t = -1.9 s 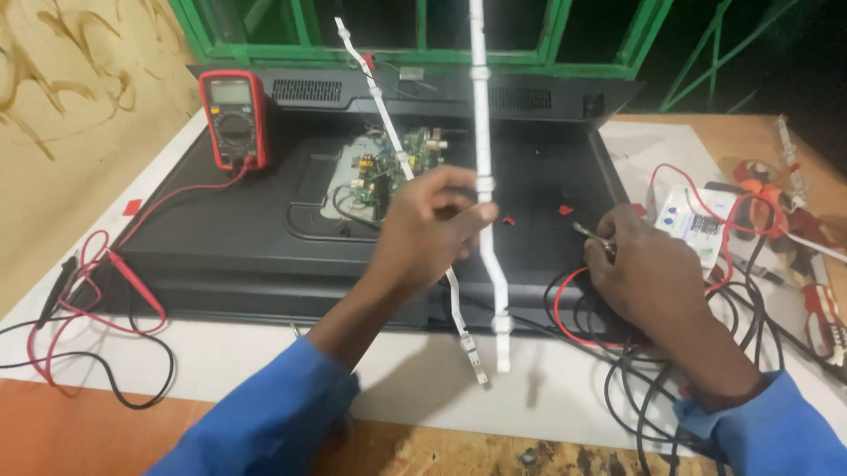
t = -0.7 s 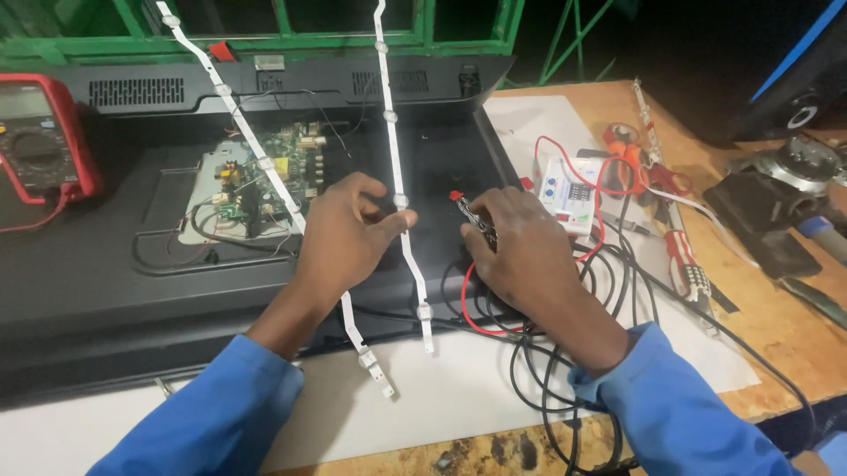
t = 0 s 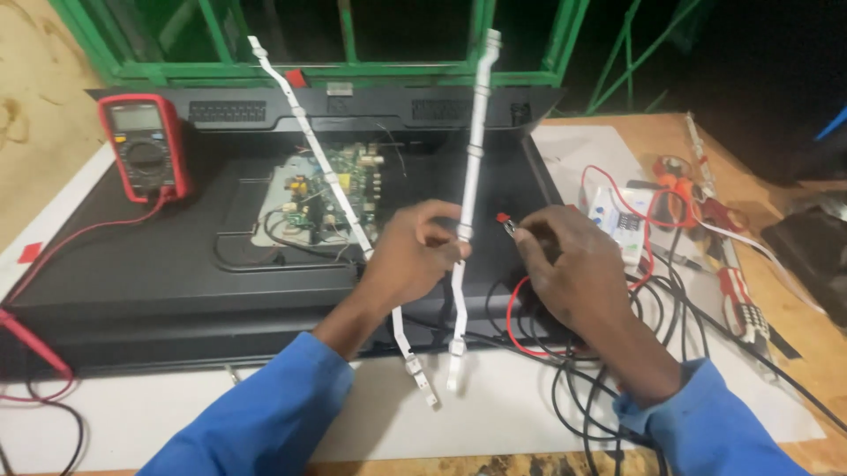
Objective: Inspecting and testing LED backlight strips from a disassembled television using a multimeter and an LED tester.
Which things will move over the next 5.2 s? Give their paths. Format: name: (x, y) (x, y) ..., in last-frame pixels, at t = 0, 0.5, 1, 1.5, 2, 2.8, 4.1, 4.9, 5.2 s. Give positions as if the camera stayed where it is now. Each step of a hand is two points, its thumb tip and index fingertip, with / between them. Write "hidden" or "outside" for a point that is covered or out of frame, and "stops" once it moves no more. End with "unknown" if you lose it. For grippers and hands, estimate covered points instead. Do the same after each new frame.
white LED backlight strip: (471, 185) (503, 219) (479, 213) (508, 199) (511, 199) (469, 227) (464, 215) (498, 181) (492, 193)
white LED tester with leads: (618, 222) (618, 222) (618, 222) (637, 208) (604, 212) (614, 214) stops
clear-handled tester screwdriver: (234, 376) (234, 376) (234, 376) (234, 376) (234, 376) hidden (510, 289) (529, 234) (560, 251)
left hand: (465, 248)/(456, 216) (479, 257)/(481, 242) (456, 234)/(463, 216) (489, 240)/(486, 219) (504, 267)/(505, 240) (423, 277)/(451, 251) (399, 361)/(448, 296) (482, 318)/(478, 281) (472, 308)/(487, 270)
right hand: (516, 236)/(521, 229) (549, 215)/(549, 218) (500, 256)/(498, 241) (553, 239)/(573, 204) (655, 219)/(650, 199) (478, 292)/(468, 271) (533, 310)/(536, 315) (542, 261)/(535, 235) (547, 290)/(554, 244)

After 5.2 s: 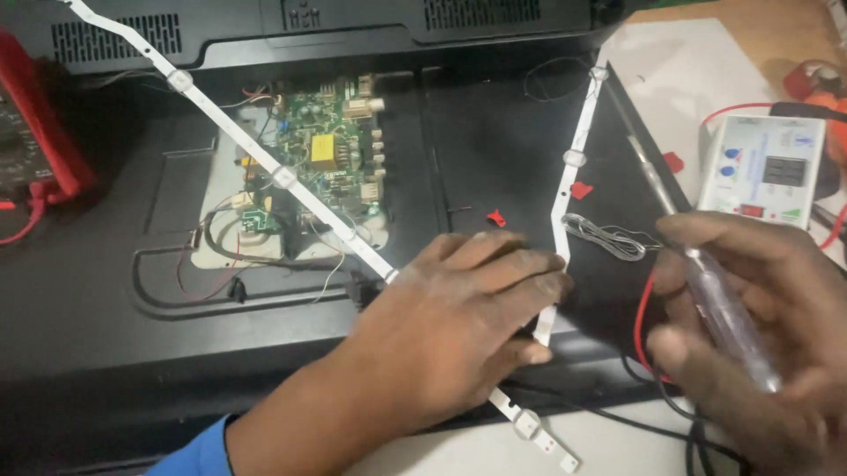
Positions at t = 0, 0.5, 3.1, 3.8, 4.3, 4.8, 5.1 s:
white LED backlight strip: (574, 159) (568, 153) (610, 130) (620, 148) (697, 188) (693, 207) (687, 204)
white LED backlight strip: (311, 201) (314, 207) (314, 207) (314, 207) (314, 207) (312, 212) (328, 185)
clear-handled tester screwdriver: (695, 258) (691, 322) hidden outside outside hidden hidden
left hand: (544, 354)/(565, 289) (558, 340)/(553, 276) (567, 302)/(573, 309) (566, 322)/(559, 331) (567, 406)/(545, 433) (437, 338)/(410, 327) (316, 199)/(262, 183)
right hand: (671, 325)/(675, 239) (712, 343)/(678, 333) unknown

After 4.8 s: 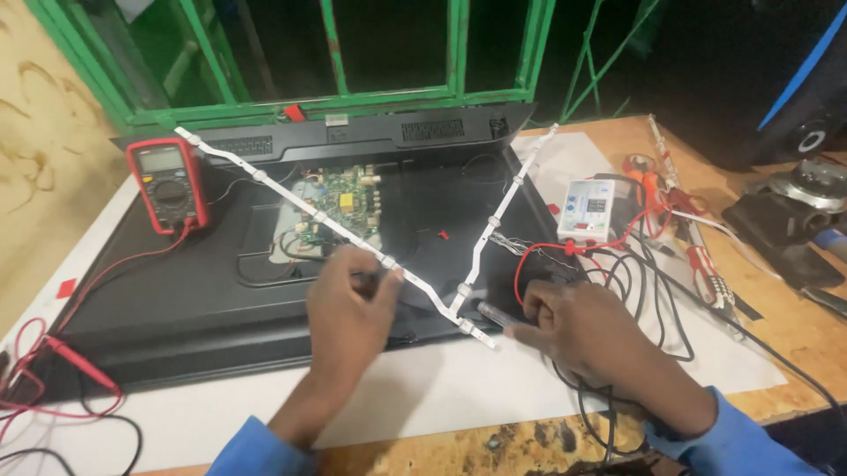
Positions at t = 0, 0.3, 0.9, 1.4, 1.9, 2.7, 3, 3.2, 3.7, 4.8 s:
white LED backlight strip: (504, 205) (502, 204) (518, 203) (525, 147) (396, 97) (435, 1) (348, 18) outside (182, 167) (400, 81)
white LED backlight strip: (337, 229) (342, 226) (332, 213) (312, 175) (363, 198) (386, 216) (404, 227) (406, 228) (421, 252) (381, 240)
clear-handled tester screwdriver: (500, 317) (482, 364) stops
left hand: (401, 272)/(388, 270) (341, 221)/(313, 213) (316, 199)/(296, 199) (270, 109)/(292, 129) (309, 126)/(358, 150) (348, 175)/(434, 189) (366, 185)/(424, 220) (375, 183)/(420, 210) (372, 198)/(401, 197) (342, 183)/(354, 176)
right hand: (509, 336)/(538, 326) (471, 262)/(496, 247) (500, 256)/(503, 244) (512, 251)/(538, 230) (485, 296)/(493, 261) (464, 204)/(453, 193) (412, 148)/(398, 139) (392, 173)/(377, 161) (329, 212)/(313, 210) (463, 345)/(483, 287)

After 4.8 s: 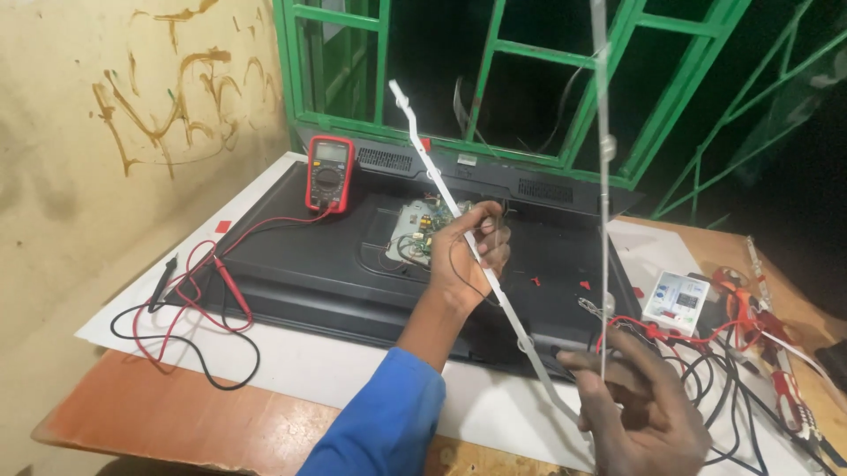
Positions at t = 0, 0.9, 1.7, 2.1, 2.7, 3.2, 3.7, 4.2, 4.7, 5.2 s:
white LED backlight strip: (605, 152) hidden (514, 174) (520, 179) (537, 166) (493, 219) (516, 208) (491, 239) (504, 244) (567, 229)
white LED backlight strip: (484, 268) (470, 257) (492, 260) (498, 258) (505, 262) (498, 272) (502, 282) (495, 282) (499, 284) (494, 291)
left hand: (482, 211)/(496, 209) (482, 216)/(499, 219) (513, 225)/(525, 213) (509, 220)/(541, 210) (492, 211)/(553, 220) (475, 207)/(527, 226) (483, 216)/(540, 226) (471, 212)/(523, 228) (474, 211)/(537, 234) (476, 218)/(531, 249)
right hand: (581, 365)/(605, 325) (641, 301)/(667, 277) (535, 336)/(548, 304) (537, 334)/(552, 307) (540, 338)/(558, 311) (526, 378)/(535, 353) (547, 375)/(552, 349) (542, 417)/(539, 388) (548, 424)/(551, 390) (593, 402)/(597, 373)

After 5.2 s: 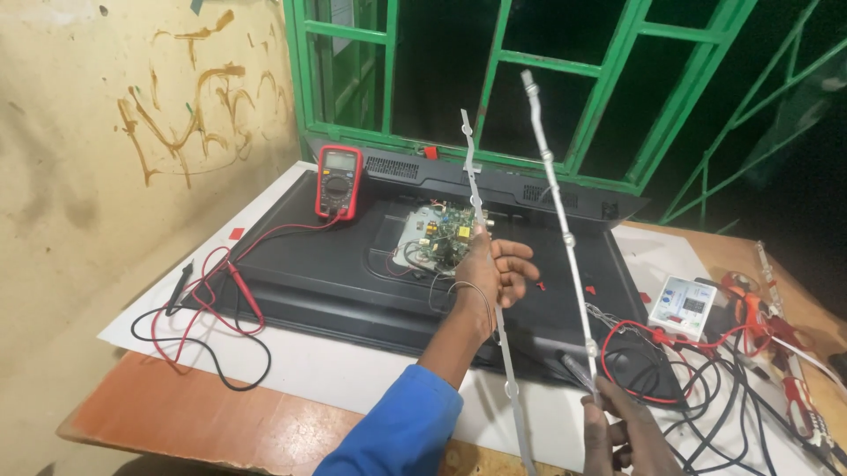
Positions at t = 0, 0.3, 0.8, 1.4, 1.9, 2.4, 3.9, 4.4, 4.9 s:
white LED backlight strip: (566, 235) (563, 242) (502, 261) (486, 261) (492, 263) (570, 204) (473, 250) (450, 248) (443, 247)
white LED backlight strip: (496, 297) (488, 295) (494, 291) (487, 280) (491, 285) (486, 288) (472, 269) (450, 253) (443, 252)
left hand: (478, 226)/(532, 256) (470, 221)/(515, 238) (476, 220)/(516, 224) (461, 217)/(496, 238) (459, 217)/(496, 228) (458, 219)/(481, 234) (457, 221)/(485, 223) (426, 192)/(452, 193) (414, 185)/(440, 181)
right hand: (593, 407)/(598, 379) (602, 415)/(607, 388) (557, 439)/(551, 417) (531, 436)/(533, 405) (554, 424)/(559, 398) (580, 394)/(583, 360) (520, 388)/(516, 358) (524, 437)/(518, 406) outside/(513, 419)

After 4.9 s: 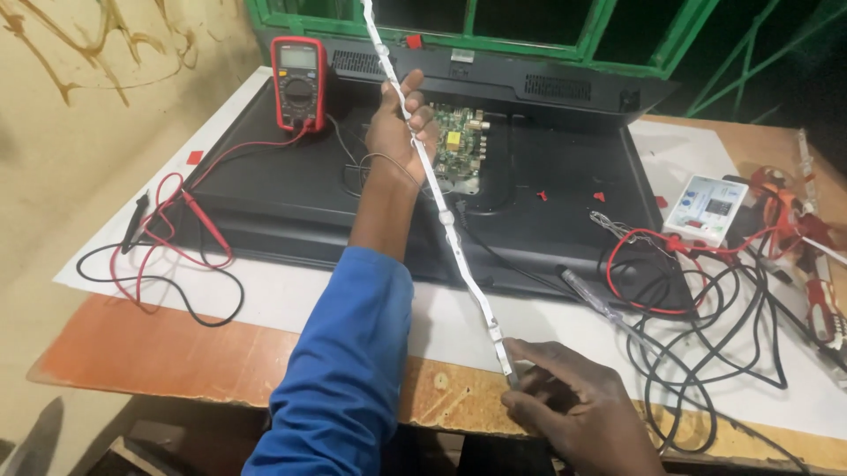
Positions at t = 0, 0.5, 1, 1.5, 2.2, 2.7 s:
white LED backlight strip: (423, 159) (432, 164) (428, 160) (428, 159) (464, 166) (452, 253)
white LED backlight strip: (423, 164) (431, 168) (428, 164) (428, 163) (462, 170) (451, 257)
left hand: (387, 83)/(419, 75) (397, 84)/(432, 80) (394, 80)/(426, 75) (390, 77)/(415, 70) (509, 267)/(506, 262) (633, 318)/(597, 309)
right hand: (507, 403)/(505, 344) (504, 383)/(510, 341) (509, 372)/(515, 350) (521, 360)/(491, 366) (638, 345)/(612, 365) (676, 319)/(663, 350)

